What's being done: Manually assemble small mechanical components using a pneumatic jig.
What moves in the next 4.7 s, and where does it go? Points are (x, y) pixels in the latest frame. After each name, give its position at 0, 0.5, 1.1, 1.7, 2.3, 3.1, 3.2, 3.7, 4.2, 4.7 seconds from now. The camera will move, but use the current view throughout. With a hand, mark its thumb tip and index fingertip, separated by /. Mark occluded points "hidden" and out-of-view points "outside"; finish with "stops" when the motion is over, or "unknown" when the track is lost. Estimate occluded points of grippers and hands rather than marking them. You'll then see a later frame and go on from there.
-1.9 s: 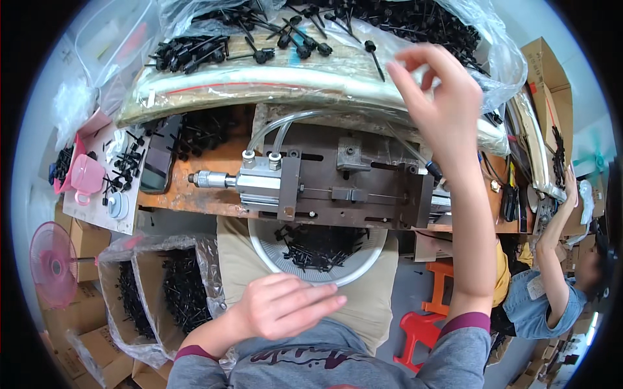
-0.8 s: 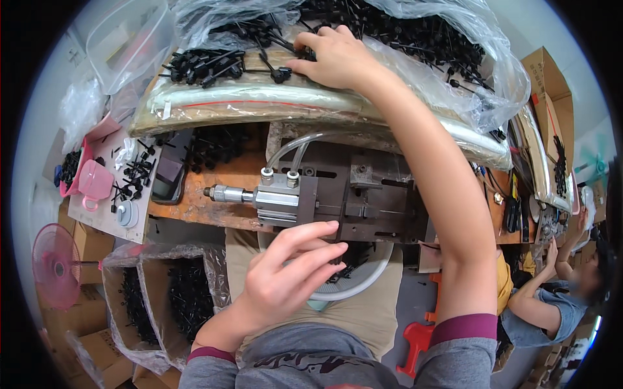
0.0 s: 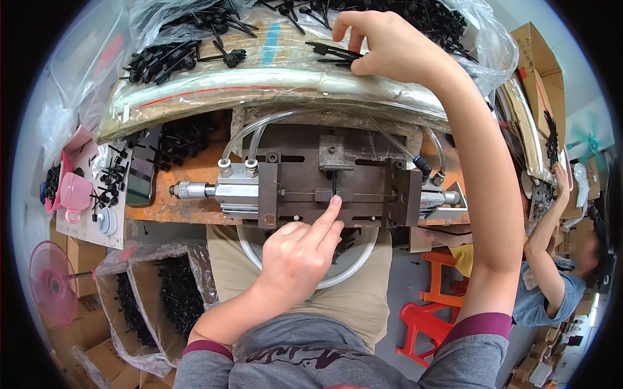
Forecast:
black plastic stem part: (335, 185) (334, 185) (331, 281) hidden hidden hidden hidden hidden hidden hidden
bunch of black plastic stem parts: (334, 52) (355, 35) (383, 167) (409, 212) (407, 235) (406, 209) (419, 216) (410, 232) (386, 242) hidden
black plastic stem part: (337, 61) (367, 63) stops
black plastic stem part: hidden hidden hidden hidden hidden (352, 241) (344, 220) (335, 188) (332, 193) hidden
left hand: (332, 242)/(334, 227) (331, 241)/(332, 228) (339, 259)/(324, 217) (329, 248)/(332, 233) (327, 244)/(332, 228) (337, 279)/(346, 261) (327, 264)/(336, 248) (327, 243)/(331, 226) (334, 253)/(343, 230) (323, 256)/(328, 242)
right hand: (361, 62)/(341, 38) (358, 55)/(361, 45) (374, 146)/(369, 150) (402, 213)/(396, 205) (394, 238)/(395, 216) (390, 219)/(386, 203) (405, 210)/(408, 198) (395, 235)/(397, 222) (370, 241)/(382, 247) (394, 223)/(392, 200)

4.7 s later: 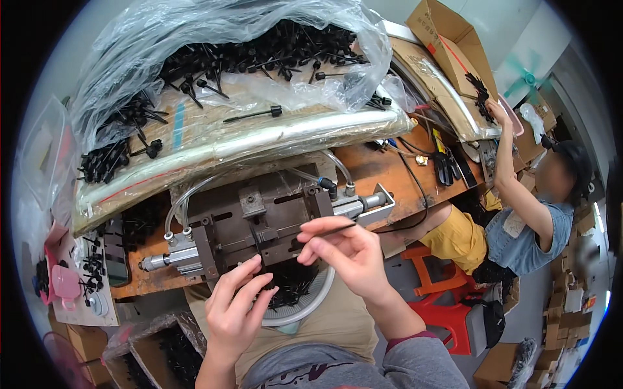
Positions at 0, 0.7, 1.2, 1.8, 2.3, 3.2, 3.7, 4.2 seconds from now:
black plastic stem part: (261, 255) (250, 297) (259, 292) (283, 289) (285, 290) (283, 317) (250, 304) (238, 294)
black plastic stem part: (333, 230) (263, 104) stops
left hand: (270, 289)/(265, 276) (259, 307)/(248, 297) (260, 306)/(255, 294) (284, 321)/(279, 305) (284, 326)/(280, 307) (285, 338)/(284, 327) (265, 323)/(246, 300) (269, 297)/(262, 285)
right hand: (313, 243)/(305, 225) (347, 61)/(355, 54) (451, 63)/(463, 67) (291, 270)/(268, 259) (295, 254)/(269, 259) (301, 247)/(281, 255) (288, 265)/(269, 268) (279, 291)/(266, 284)

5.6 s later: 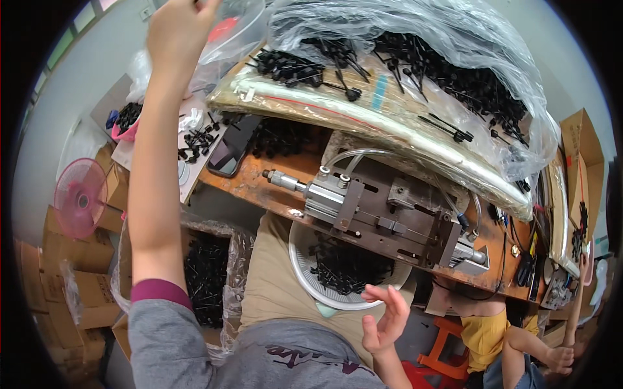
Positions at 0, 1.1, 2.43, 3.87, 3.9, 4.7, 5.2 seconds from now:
thin metal pin: hidden hidden hidden (424, 88) (427, 89) (523, 229) (543, 276)
left hand: outside (249, 153)/(247, 147) (316, 273)/(326, 263) (340, 284)/(356, 279) (342, 285)/(357, 280) (346, 281)/(363, 278) (347, 283)/(362, 282)
right hand: (358, 316)/(389, 287) (374, 317)/(406, 289) (434, 131)/(439, 129) (419, 124)/(422, 117) (422, 126)/(425, 120) (521, 243)/(523, 239) (542, 287)/(545, 284)

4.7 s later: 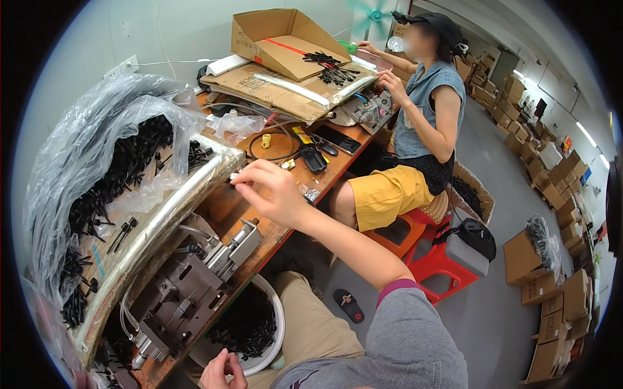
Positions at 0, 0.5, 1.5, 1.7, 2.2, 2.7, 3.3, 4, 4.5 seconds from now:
thin metal pin: (226, 183) (309, 148) (321, 168) (322, 176) (303, 196) (258, 233) (241, 229) hidden hidden
left hand: (229, 356)/(221, 348) (230, 357)/(224, 349) (232, 357)/(226, 349) (233, 357)/(227, 349) (240, 358)/(235, 353) (229, 367)/(222, 356) (139, 388)/outside outside (161, 383)/(144, 379)
right hand: (240, 188)/(238, 184) (321, 151)/(320, 147) (330, 170)/(330, 166) (331, 180)/(332, 176) (315, 201)/(314, 196) (271, 238)/(264, 234) (257, 240)/(250, 236) (268, 196)/(267, 181) (339, 116)/(353, 102)

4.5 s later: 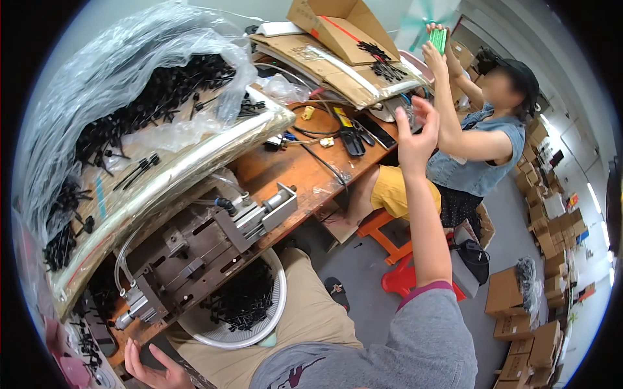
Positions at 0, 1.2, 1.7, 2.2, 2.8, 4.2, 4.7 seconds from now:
green rectangular plastic basket: (437, 41) (203, 308) (172, 369) (188, 356) (193, 351) (200, 345) (200, 343)
handful of black plastic stem parts: hidden hidden hidden (106, 302) (109, 287) (229, 335) (220, 341)
left hand: (146, 349)/(128, 344) (222, 360)/(167, 319) (156, 372)/(148, 351) (121, 309)/(86, 312) (119, 289)/(104, 291) (237, 351)/(223, 331) (117, 336)/(103, 326)
right hand: (399, 109)/(414, 101) (273, 315)/(256, 313) (244, 347)/(229, 351) (261, 343)/(243, 346) (266, 345)/(248, 346) (260, 346)/(248, 345) (264, 340)/(251, 339)

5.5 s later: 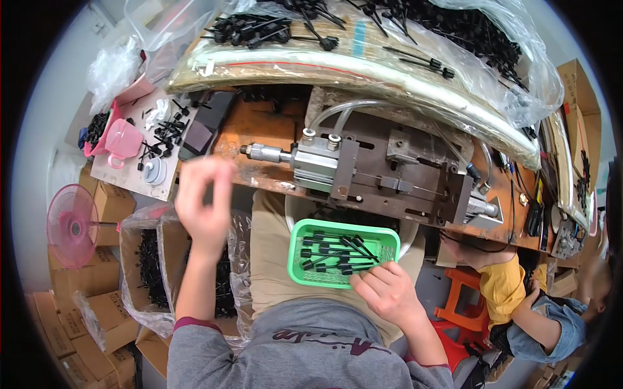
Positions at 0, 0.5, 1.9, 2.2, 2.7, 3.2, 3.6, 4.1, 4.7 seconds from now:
green rectangular plastic basket: (344, 254) (341, 259) (341, 256) (332, 258) (332, 260) (335, 260) (337, 267) (327, 277) (317, 290)
handful of black plastic stem parts: (271, 94) hidden (198, 125) (222, 201) (348, 263) (312, 266) stops
left hand: (225, 170)/(228, 165) (288, 97)/(264, 66) (202, 95)/(207, 95) (237, 184)/(242, 181) (335, 279)/(344, 259) (301, 254)/(292, 201) (274, 142)/(270, 89) (311, 138)/(291, 74) (305, 132)/(304, 76)
right hand: (361, 288)/(356, 278) (360, 292)/(353, 282) (362, 290)/(353, 282) (354, 289)/(347, 281) (350, 293)/(344, 285) (357, 292)/(349, 281) (357, 297)/(351, 288) (351, 305)/(342, 298) (345, 317)/(334, 308)

